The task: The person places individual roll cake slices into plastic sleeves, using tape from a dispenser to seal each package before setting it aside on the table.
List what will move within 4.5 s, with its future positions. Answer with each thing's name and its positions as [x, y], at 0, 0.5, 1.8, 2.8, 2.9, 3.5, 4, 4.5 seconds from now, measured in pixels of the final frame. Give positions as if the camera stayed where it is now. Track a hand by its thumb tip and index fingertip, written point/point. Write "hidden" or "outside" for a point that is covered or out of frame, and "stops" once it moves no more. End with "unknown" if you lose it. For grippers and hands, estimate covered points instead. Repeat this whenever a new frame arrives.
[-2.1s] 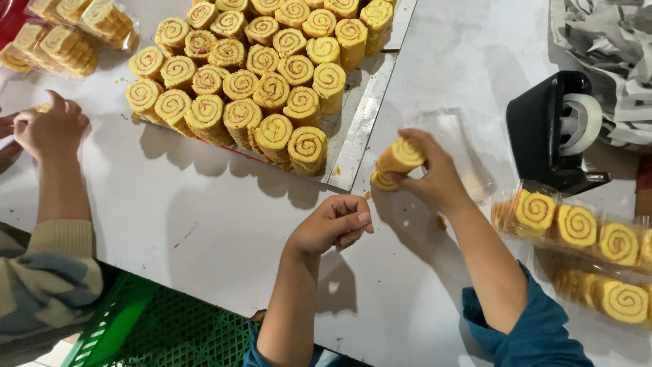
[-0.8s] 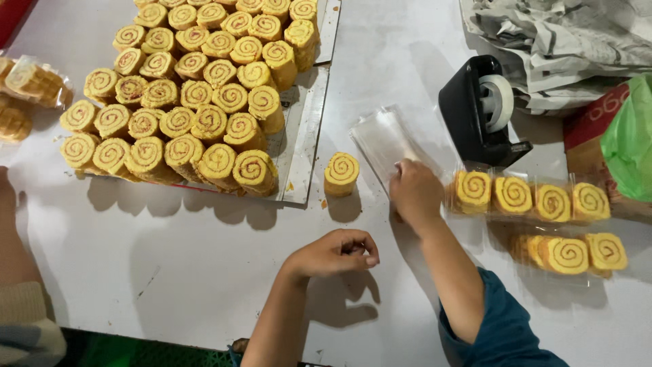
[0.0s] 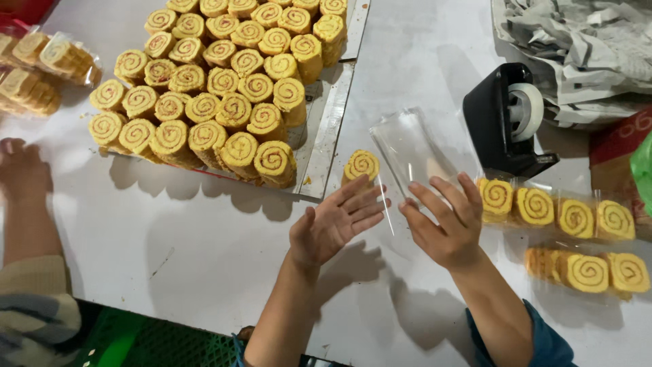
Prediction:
yellow roll cake slice: [362, 165] [362, 165] [388, 159] [348, 179] [348, 178] [330, 179] [332, 186] [335, 192]
clear plastic sleeve: [393, 204] [352, 197] [326, 190] [327, 204] [327, 207] [329, 190] [332, 191] [337, 196]
left hand: [304, 210]/[364, 176] [336, 199]/[359, 176] [322, 217]/[325, 161] [310, 200]/[337, 166] [318, 201]/[336, 163] [320, 182]/[324, 169] [324, 185]/[323, 170] [337, 191]/[331, 174]
right hand: [405, 201]/[401, 207] [397, 195]/[396, 206] [373, 173]/[425, 133] [329, 198]/[375, 167] [329, 196]/[375, 167] [336, 201]/[350, 162] [352, 198]/[349, 166] [345, 194]/[348, 176]

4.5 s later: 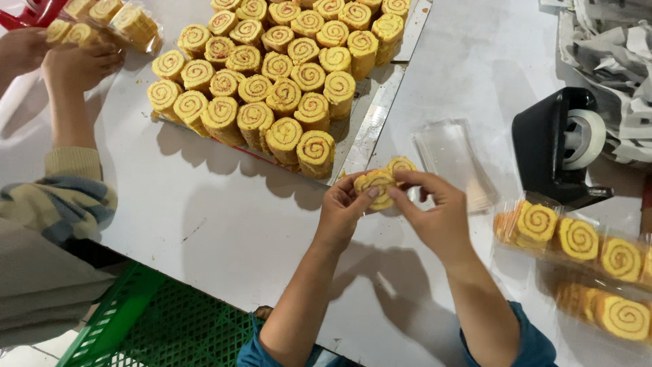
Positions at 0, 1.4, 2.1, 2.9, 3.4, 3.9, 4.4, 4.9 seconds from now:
yellow roll cake slice: [376, 190] [389, 192] [393, 187] [394, 194] [404, 240] [415, 198] [396, 191] [396, 197]
clear plastic sleeve: [376, 194] [390, 197] [392, 191] [394, 197] [406, 237] [413, 198] [396, 194] [397, 197]
left hand: [378, 189]/[372, 171] [396, 204]/[393, 178] [377, 190]/[376, 178] [391, 205]/[383, 184] [391, 236]/[404, 198] [382, 216]/[390, 187] [387, 199]/[387, 193] [395, 203]/[387, 196]
right hand: [387, 193]/[394, 176] [394, 226]/[399, 208] [395, 192]/[404, 179] [401, 206]/[408, 186] [421, 236]/[424, 197] [415, 206]/[425, 185] [400, 198]/[416, 192] [412, 189]/[411, 185]

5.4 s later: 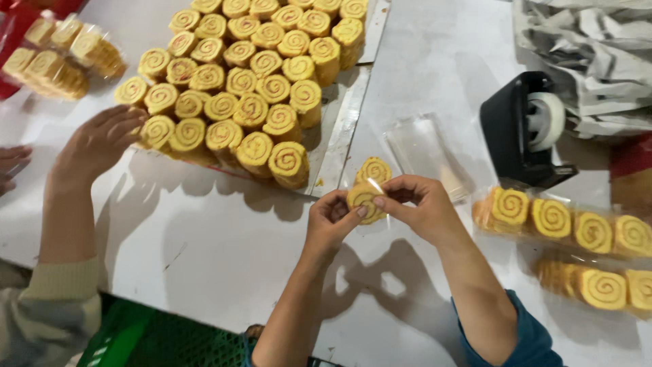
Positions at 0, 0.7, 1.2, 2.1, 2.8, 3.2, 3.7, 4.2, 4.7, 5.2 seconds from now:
yellow roll cake slice: [366, 202] [393, 224] [433, 228] [430, 211] [439, 227] [436, 227] [438, 228] [441, 247] [472, 267] [522, 271]
clear plastic sleeve: [369, 202] [393, 224] [434, 234] [431, 212] [440, 234] [437, 231] [438, 227] [442, 248] [473, 271] [522, 274]
piece of clear tape: hidden hidden hidden [567, 153] [560, 176] [532, 208] [460, 233] hidden hidden hidden
left hand: [368, 208]/[361, 204] [390, 225]/[386, 223] [432, 230]/[429, 227] [431, 213]/[423, 210] [442, 229]/[432, 225] [436, 228]/[428, 231] [441, 235]/[429, 226] [449, 247]/[444, 243] [479, 274]/[466, 264] [528, 274]/[506, 259]
right hand: [373, 204]/[380, 190] [569, 207]/[558, 190] [561, 166]/[557, 169] [556, 182]/[561, 184] [557, 183]/[559, 181] [546, 209]/[543, 201] [463, 242]/[474, 184] [448, 254]/[447, 239] [487, 314]/[490, 308] [503, 333]/[509, 338]

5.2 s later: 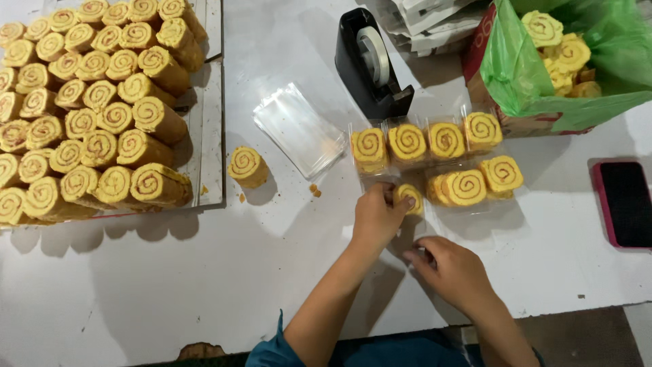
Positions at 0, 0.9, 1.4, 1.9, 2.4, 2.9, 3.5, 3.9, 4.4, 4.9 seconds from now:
yellow roll cake slice: [243, 162] [243, 162] [243, 162] [243, 162] [243, 162] [243, 162] [243, 162] [246, 164] [280, 116] [222, 177]
clear plastic sleeve: hidden hidden [302, 128] [302, 128] [299, 134] [264, 205] [210, 200] [188, 205] [193, 203] [222, 207]
left hand: [410, 200]/[396, 193] [407, 219]/[402, 202] [254, 192]/[249, 184] [232, 201]/[232, 203] [230, 200]/[230, 196] [215, 235]/[219, 186] [193, 207]/[199, 181] [161, 207]/[157, 182] [175, 205]/[173, 180] [186, 203]/[203, 173]
right hand: [405, 261]/[417, 263] [410, 268]/[424, 266] [303, 184]/[307, 181] [307, 159]/[314, 161] [305, 145]/[307, 141] [286, 218]/[283, 230] [278, 142]/[270, 125] [242, 190]/[240, 137] [258, 134]/[287, 101] [205, 203]/[225, 151]

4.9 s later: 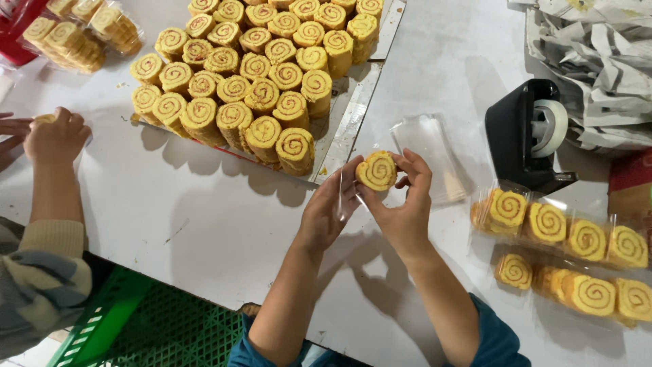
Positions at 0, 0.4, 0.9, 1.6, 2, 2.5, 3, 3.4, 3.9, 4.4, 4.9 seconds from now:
yellow roll cake slice: [377, 171] [377, 173] [370, 172] [362, 177] [355, 184] [359, 190] [356, 189] [359, 190] [358, 184] [366, 188] [372, 187]
clear plastic sleeve: [346, 194] [348, 198] [355, 194] [361, 184] [357, 188] [363, 195] [367, 191] [361, 194] [362, 192] [367, 191] [371, 189]
left hand: [337, 179]/[357, 159] [338, 199]/[363, 163] [354, 183]/[361, 162] [349, 177]/[352, 165] [355, 181]/[352, 168] [362, 183]/[361, 174] [358, 181]/[356, 172] [365, 186]/[362, 172] [364, 186]/[361, 172] [366, 193]/[360, 177] [364, 189]/[359, 179]
right hand: [358, 188]/[408, 153] [357, 192]/[411, 154] [358, 191]/[396, 158] [364, 187]/[379, 161] [367, 187]/[375, 165] [367, 189]/[370, 174] [388, 180]/[394, 179] [371, 195]/[375, 191] [373, 198]/[370, 187] [366, 194]/[373, 186] [372, 194]/[380, 183]

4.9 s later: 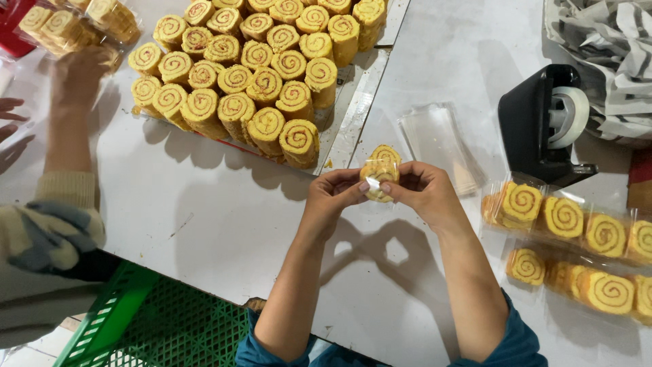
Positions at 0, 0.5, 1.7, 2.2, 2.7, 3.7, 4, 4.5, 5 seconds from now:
yellow roll cake slice: [379, 180] [385, 193] [370, 176] [370, 178] [409, 209] [404, 205] [403, 204] [404, 205] [401, 211]
clear plastic sleeve: [378, 182] [385, 193] [373, 175] [373, 179] [413, 211] [404, 205] [401, 200] [399, 202] [400, 212]
piece of clear tape: hidden hidden hidden hidden [588, 156] [589, 159] [582, 158] [583, 179] hidden
left hand: [371, 183]/[365, 172] [382, 204]/[372, 166] [368, 174]/[362, 168] [367, 175]/[361, 171] [404, 208]/[400, 205] [401, 202]/[394, 201] [405, 203]/[396, 200] [404, 202]/[392, 203] [398, 208]/[392, 204]
right hand: [379, 188]/[388, 177] [384, 197]/[387, 185] [372, 182]/[379, 165] [404, 162]/[405, 153] [593, 169]/[601, 157] [584, 183]/[585, 185] [579, 183]/[582, 183] [581, 182]/[587, 181] [485, 208]/[494, 171]

